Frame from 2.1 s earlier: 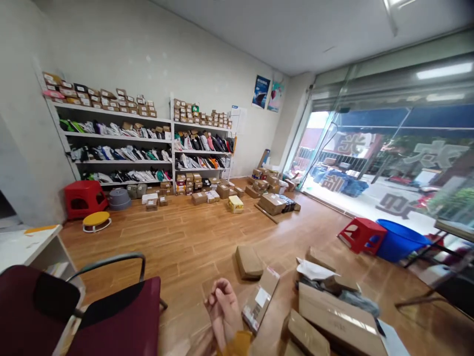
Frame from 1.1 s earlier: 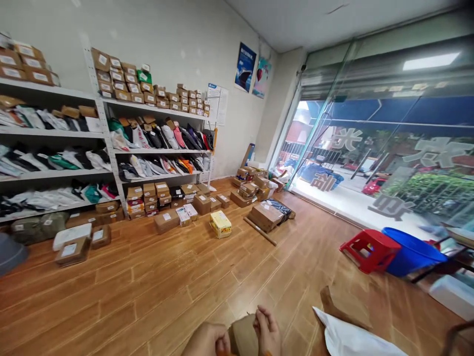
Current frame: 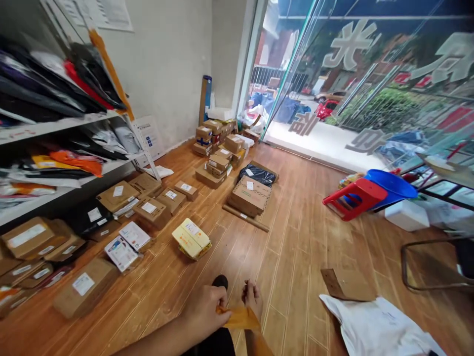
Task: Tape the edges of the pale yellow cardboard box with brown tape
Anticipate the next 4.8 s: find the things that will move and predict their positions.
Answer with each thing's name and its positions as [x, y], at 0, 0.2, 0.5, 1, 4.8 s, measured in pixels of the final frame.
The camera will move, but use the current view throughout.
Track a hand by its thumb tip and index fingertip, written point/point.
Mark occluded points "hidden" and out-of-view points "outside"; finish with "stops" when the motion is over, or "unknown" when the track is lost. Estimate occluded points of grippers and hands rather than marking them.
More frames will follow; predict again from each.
brown tape strip: [237, 317] [228, 271] [225, 235] [221, 234] [214, 245]
brown tape strip: hidden [254, 301] [246, 253] [234, 249] [223, 262]
left hand: [224, 313]/[220, 310] [230, 264]/[223, 264] [227, 239]/[223, 236] [224, 234]/[224, 235] [211, 246]/[212, 243]

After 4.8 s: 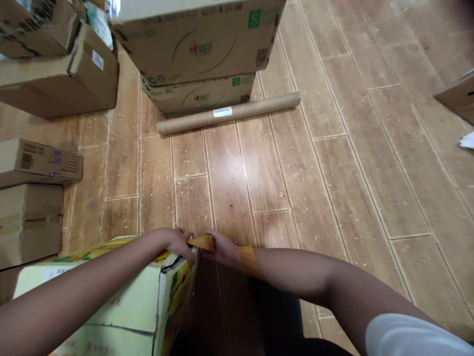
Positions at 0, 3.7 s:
left hand: [192, 263]/[194, 234] [188, 267]/[195, 270]

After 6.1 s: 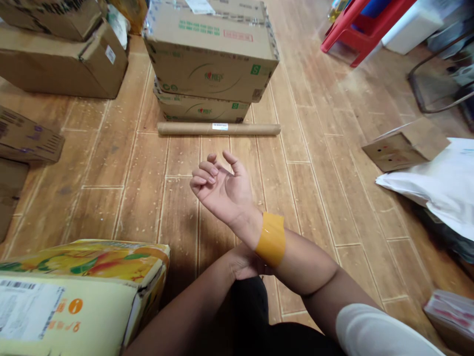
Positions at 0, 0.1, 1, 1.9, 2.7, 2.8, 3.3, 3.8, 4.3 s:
brown tape strip: [272, 238] [272, 237] [268, 225] [190, 258] [164, 242] [162, 233] [151, 277] [163, 286] [161, 286]
left hand: [282, 244]/[284, 248] [279, 244]/[276, 245] [239, 228]/[234, 235] [168, 295]/[163, 316] [125, 243]/[119, 240] [139, 222]/[127, 228] [129, 256]/[114, 261] [148, 299]/[160, 269] [153, 286]/[162, 284]
right hand: [219, 152]/[221, 161] [222, 151]/[224, 160] [262, 133]/[265, 145] [188, 251]/[180, 195] [191, 231]/[197, 230] [182, 237]/[189, 244] [169, 284]/[173, 286] [168, 295]/[169, 297] unknown

